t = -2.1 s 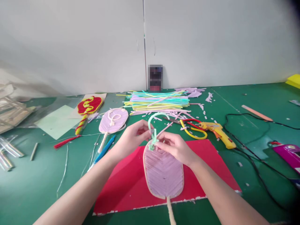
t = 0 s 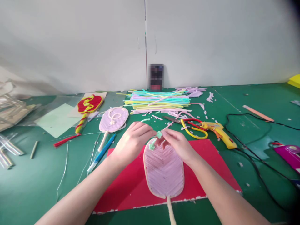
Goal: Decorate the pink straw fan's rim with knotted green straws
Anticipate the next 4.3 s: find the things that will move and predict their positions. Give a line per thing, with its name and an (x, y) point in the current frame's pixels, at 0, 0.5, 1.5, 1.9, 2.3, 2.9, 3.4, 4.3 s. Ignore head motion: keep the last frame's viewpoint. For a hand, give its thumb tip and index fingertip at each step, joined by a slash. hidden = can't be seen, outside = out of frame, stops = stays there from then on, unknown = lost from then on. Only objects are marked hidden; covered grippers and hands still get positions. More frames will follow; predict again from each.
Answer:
light green pipe-cleaner straw with knotted end: (159, 134) (139, 118) (143, 121) (140, 122) (138, 127) (140, 131) (132, 132) (149, 153)
left hand: (153, 137)/(157, 136) (154, 138)/(158, 137) (157, 144)/(163, 142) (154, 142)/(161, 140) (159, 146)/(159, 148) (163, 142)/(160, 146) (162, 150)/(162, 155) (159, 144)/(161, 144)
right hand: (161, 131)/(160, 140) (159, 134)/(159, 141) (164, 130)/(164, 137) (161, 133)/(164, 141) (159, 136)/(162, 143) (160, 136)/(161, 143) (158, 143)/(161, 148) (159, 143)/(161, 147)

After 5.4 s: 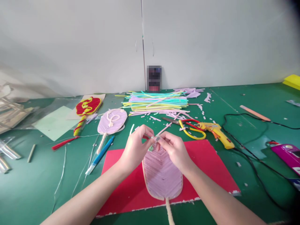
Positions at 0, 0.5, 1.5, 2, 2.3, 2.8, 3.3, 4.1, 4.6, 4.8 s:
light green pipe-cleaner straw with knotted end: (154, 139) (156, 138) (142, 126) (145, 127) (144, 128) (142, 127) (145, 127) (140, 128) (145, 125) (144, 125)
left hand: (155, 137)/(151, 140) (151, 136)/(150, 137) (154, 141)/(154, 147) (155, 141)/(156, 145) (156, 141)/(157, 145) (157, 141)/(156, 145) (156, 142)/(156, 148) (153, 143)/(154, 149) (153, 143)/(153, 143) (155, 143)/(155, 142)

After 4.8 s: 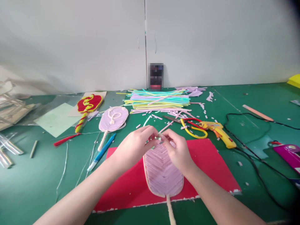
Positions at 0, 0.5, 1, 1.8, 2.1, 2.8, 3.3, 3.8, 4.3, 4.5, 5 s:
light green pipe-cleaner straw with knotted end: (146, 122) (142, 122) (160, 131) (153, 114) (154, 120) (159, 123) (160, 124) (158, 124) stops
left hand: (157, 140)/(157, 140) (158, 137)/(157, 139) (157, 135)/(157, 138) (161, 126)/(163, 135) (158, 130)/(159, 139) (160, 136)/(160, 144) (162, 136)/(164, 140) (163, 138)/(163, 141) (162, 138)/(163, 142) stops
right hand: (161, 136)/(161, 142) (163, 135)/(163, 142) (165, 131)/(161, 127) (171, 129)/(169, 130) (166, 133)/(165, 135) (166, 137)/(165, 138) (167, 135)/(169, 136) (166, 135)/(167, 136) stops

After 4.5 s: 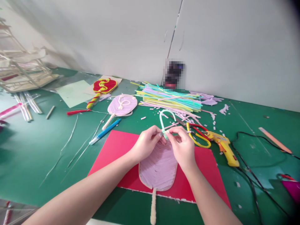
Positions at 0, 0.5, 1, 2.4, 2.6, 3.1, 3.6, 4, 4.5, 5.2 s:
light green pipe-cleaner straw with knotted end: (161, 119) (162, 120) (161, 121) (162, 119) (164, 118) (168, 120) (165, 120) (169, 121) (169, 120) (176, 122)

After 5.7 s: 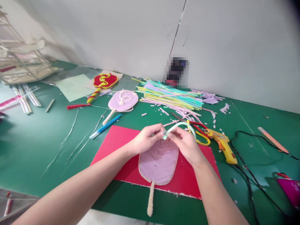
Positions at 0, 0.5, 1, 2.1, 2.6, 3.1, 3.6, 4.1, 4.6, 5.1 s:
light green pipe-cleaner straw with knotted end: (178, 124) (169, 116) (170, 116) (170, 117) (168, 112) (166, 104) (168, 107) (165, 112) stops
left hand: (166, 132)/(163, 139) (160, 128)/(159, 133) (160, 130)/(159, 135) (160, 129)/(159, 134) (162, 127)/(161, 132) (159, 121)/(156, 127) (161, 125)/(158, 131) (161, 125)/(161, 133) (163, 128)/(162, 134) (161, 128)/(160, 133)
right hand: (166, 133)/(165, 135) (167, 130)/(164, 130) (165, 132)/(164, 130) (166, 131)/(164, 129) (176, 126)/(172, 125) (204, 118)/(191, 116) (186, 124)/(184, 120) (167, 130)/(166, 129) (168, 129)/(167, 127) (170, 129)/(167, 127)

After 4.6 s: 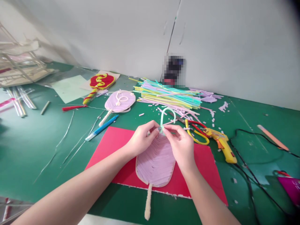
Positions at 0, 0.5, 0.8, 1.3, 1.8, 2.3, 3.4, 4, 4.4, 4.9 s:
light green pipe-cleaner straw with knotted end: (163, 113) (162, 114) (164, 115) (167, 114) (173, 120) (173, 123) (171, 123) (163, 132) (183, 135) (180, 154)
left hand: (160, 129)/(159, 134) (158, 128)/(158, 134) (159, 131)/(159, 135) (161, 130)/(161, 135) (161, 128)/(160, 135) (160, 125)/(159, 134) (160, 127)/(156, 135) (161, 128)/(156, 137) (159, 127)/(154, 137) (160, 135)/(155, 141)
right hand: (165, 129)/(164, 127) (167, 129)/(165, 127) (165, 130)/(164, 130) (165, 130)/(167, 132) (164, 131)/(165, 132) (163, 130)/(164, 132) (166, 133)/(164, 131) (169, 134)/(164, 131) (178, 131)/(169, 132) (169, 139)/(163, 137)

